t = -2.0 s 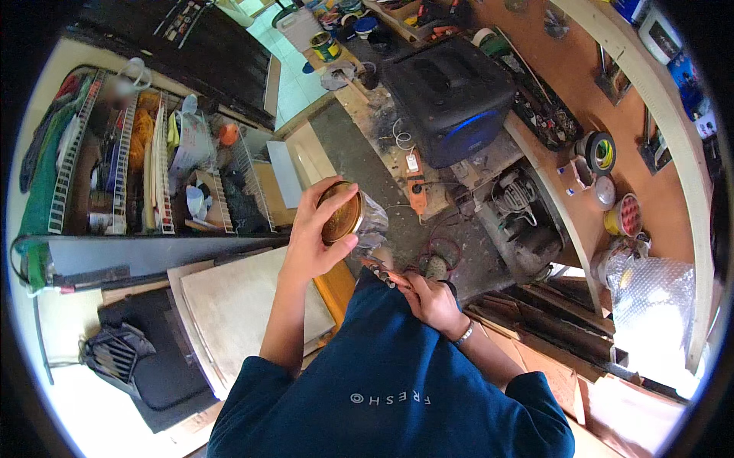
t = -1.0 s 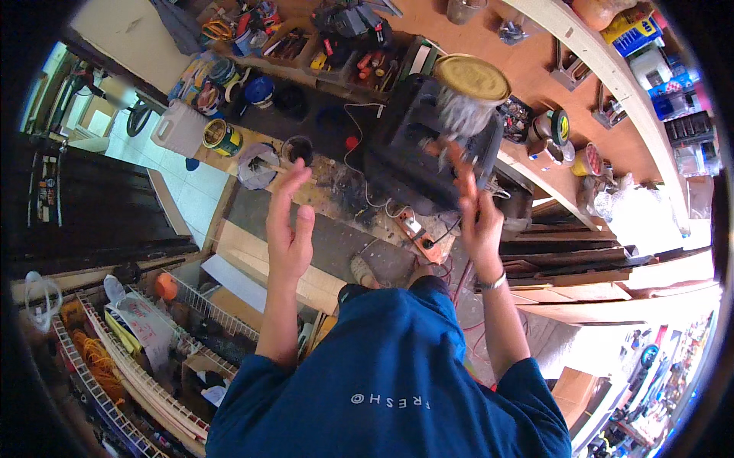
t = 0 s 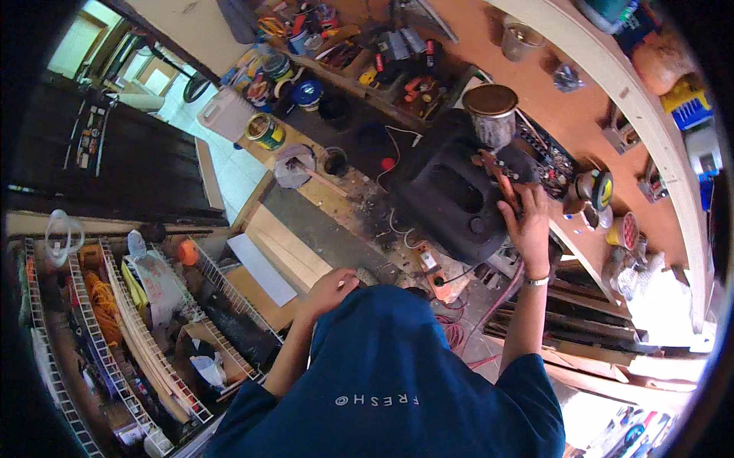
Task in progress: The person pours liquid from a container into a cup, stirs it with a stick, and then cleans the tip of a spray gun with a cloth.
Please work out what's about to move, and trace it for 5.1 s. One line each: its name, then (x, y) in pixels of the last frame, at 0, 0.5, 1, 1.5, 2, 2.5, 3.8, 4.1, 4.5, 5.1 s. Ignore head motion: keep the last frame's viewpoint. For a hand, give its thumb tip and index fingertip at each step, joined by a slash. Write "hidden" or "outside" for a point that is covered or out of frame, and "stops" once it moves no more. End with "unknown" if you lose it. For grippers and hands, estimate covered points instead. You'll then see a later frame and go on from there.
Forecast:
blue plastic lid: (370, 137) (370, 137) (370, 137) (379, 141) (376, 133) (357, 113) (342, 117) (343, 116) (340, 113) (339, 111)
left hand: (356, 281)/(354, 274) (311, 240)/(310, 232) (284, 186)/(284, 180) (256, 192)/(259, 190) (279, 176)/(285, 177) (323, 129)/(330, 134) (333, 115)/(339, 124) (333, 115)/(337, 125) (331, 111)/(333, 116) (334, 114)/(338, 124)
right hand: (503, 204)/(516, 186) (530, 216)/(541, 212) (372, 193)/(382, 185) (373, 162)/(380, 129) (362, 142)/(386, 119) (351, 121)/(380, 114) (350, 105)/(370, 116) (351, 107)/(369, 117) (354, 106)/(364, 114) (341, 128)/(361, 117)

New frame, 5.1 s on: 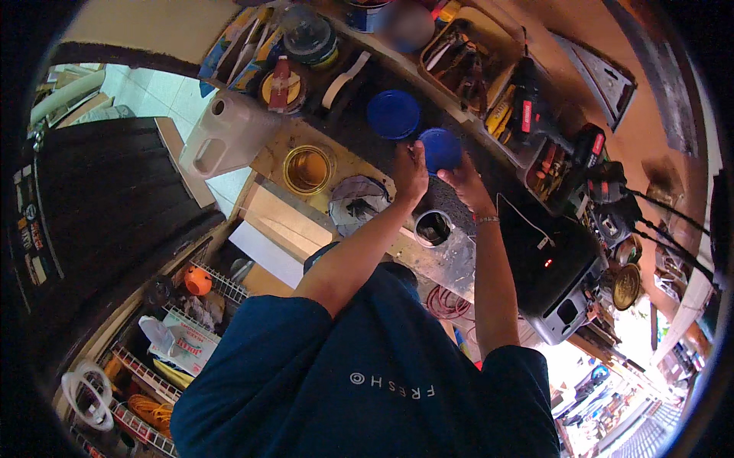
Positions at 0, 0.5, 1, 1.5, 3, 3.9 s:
left hand: (419, 140)/(415, 144) (398, 147)/(358, 112) (402, 130)/(354, 92) unknown
right hand: (438, 172)/(449, 142) (456, 224)/(459, 211) (461, 248)/(474, 231) unknown

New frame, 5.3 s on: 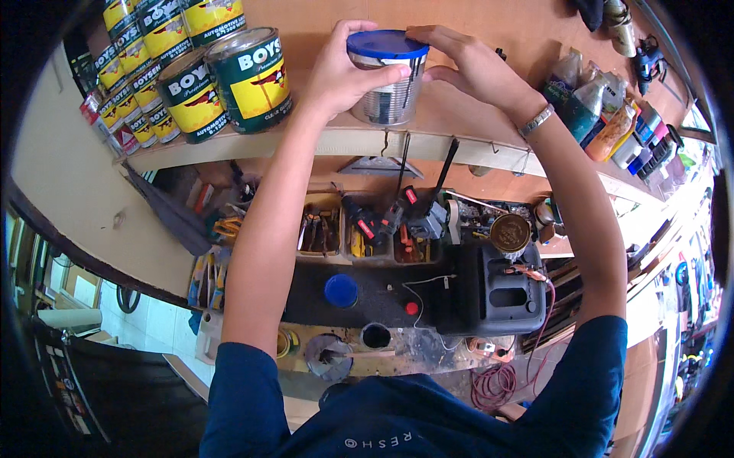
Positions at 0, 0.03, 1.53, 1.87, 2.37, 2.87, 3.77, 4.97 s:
gold metal can lid: (510, 232) (510, 232) (510, 232) (510, 232) (510, 232) (510, 232) (510, 232) (514, 218)
left hand: (403, 72)/(375, 31) (403, 73)/(377, 33) (403, 58)/(398, 38) (378, 123)/(359, 72) (240, 318)/(235, 308) (297, 371)/(265, 364) (299, 383)/(296, 381) (347, 394)/(343, 393)
right hand: (425, 74)/(409, 33) (426, 75)/(411, 33) (413, 57)/(415, 41) (403, 97)/(432, 63) (326, 54)/(339, 38) (378, 69)/(390, 50) (427, 386)/(429, 379) (503, 230)/(511, 211)

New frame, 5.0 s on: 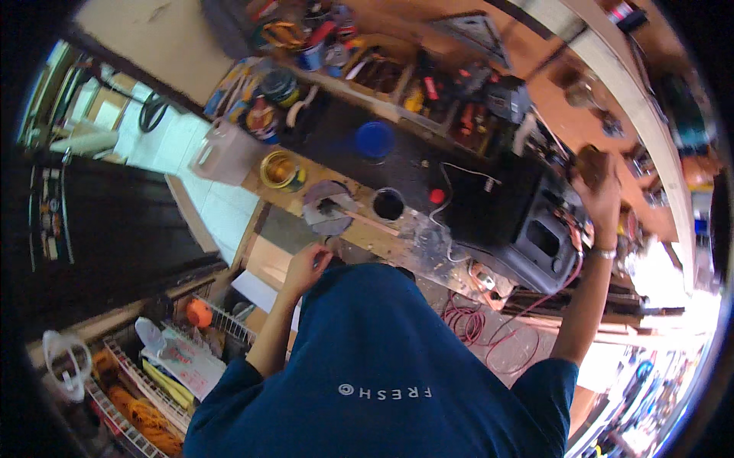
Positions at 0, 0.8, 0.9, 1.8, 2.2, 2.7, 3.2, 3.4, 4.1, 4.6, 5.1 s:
gold metal can lid: (591, 166) (466, 157) (432, 150) (307, 164) (281, 173) (288, 179) (294, 184) (296, 187) (300, 179) (288, 175) (295, 122)
green and yellow paint can: (282, 172) (282, 172) (282, 172) (282, 172) (283, 179) (286, 187) (289, 193) (294, 190) (299, 186) (286, 181) (291, 149)
left hand: (330, 256)/(327, 254) (276, 215)/(276, 215) (270, 215)/(269, 216) (257, 191)/(265, 193) (281, 180)/(280, 176) (289, 191)/(291, 186) (291, 195)/(293, 194) (285, 185)/(289, 185) (300, 205)/(274, 181) (304, 190)/(272, 169) (317, 187)/(280, 104)
right hand: (576, 170)/(591, 157) (527, 171)/(453, 106) (494, 155)/(413, 101) (290, 180)/(312, 145) (279, 189)/(285, 153) (268, 167)/(280, 160) (265, 165)/(278, 159) (268, 167)/(286, 166) (309, 143)/(313, 144) (357, 253)/(362, 253) (292, 200)/(345, 99)

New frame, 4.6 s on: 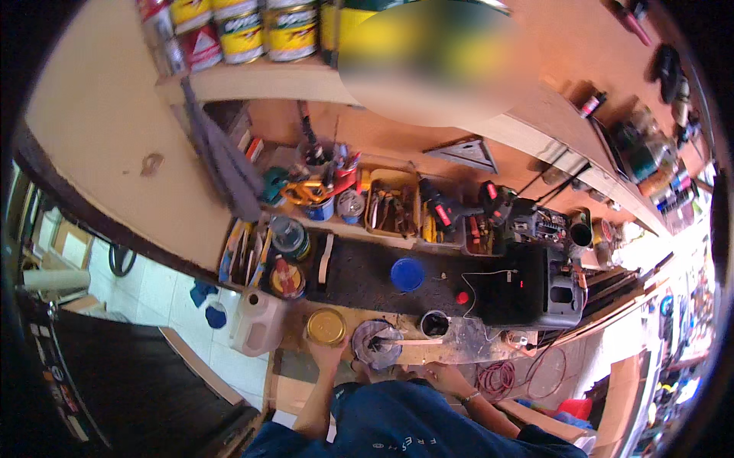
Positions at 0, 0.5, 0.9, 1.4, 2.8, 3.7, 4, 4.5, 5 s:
gold metal can lid: (326, 326) (417, 317) (617, 182) hidden hidden hidden hidden hidden hidden
green and yellow paint can: (327, 333) (411, 335) (550, 198) outside outside hidden hidden hidden hidden
left hand: (347, 336)/(309, 325) (448, 357)/(390, 301) (610, 282)/(572, 160) (435, 297)/(433, 279) (341, 326)/(343, 325) (338, 344)/(340, 344) (350, 356)/(351, 355) (388, 386)/(384, 385) (396, 399)/(394, 398)
right hand: (422, 374)/(424, 371) (428, 373)/(460, 290) (576, 288)/(603, 181) unknown

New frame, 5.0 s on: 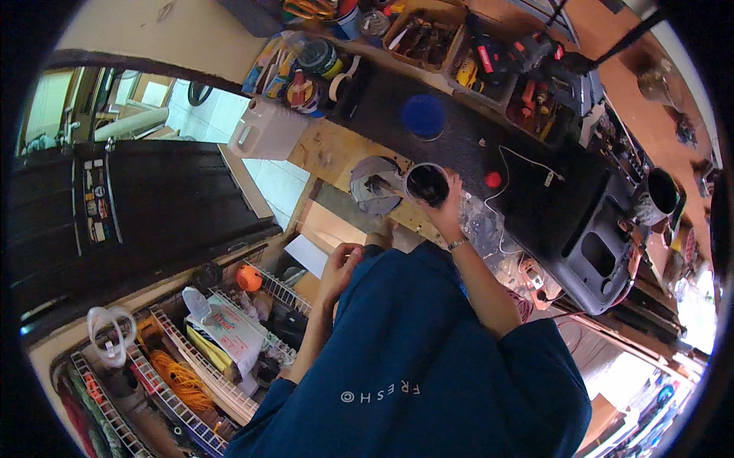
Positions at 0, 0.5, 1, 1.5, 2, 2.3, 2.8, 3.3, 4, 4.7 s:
spray gun with metal cup: (648, 208) (648, 208) (648, 208) (648, 208) (651, 213) (655, 213) (657, 336) (608, 408) (616, 418) (602, 436)
clear plastic mixing cup: (427, 184) (390, 169) (325, 183) (333, 139) (327, 139) stops
left hand: (359, 250)/(362, 249) (362, 240)/(353, 226) (344, 202)/(332, 177) (350, 152)/(333, 134) (337, 183)/(313, 167) (345, 210)/(329, 193) (430, 154)/(393, 122) (442, 133)/(408, 111) unknown
right hand: (416, 198)/(436, 170) (376, 185)/(397, 138) (356, 224)/(371, 194) (420, 255)/(435, 249) (631, 276)/(645, 280) (635, 258)/(640, 251) (610, 352)/(625, 342) (553, 400)/(559, 402) (572, 399)/(579, 393) (559, 406)/(562, 409)

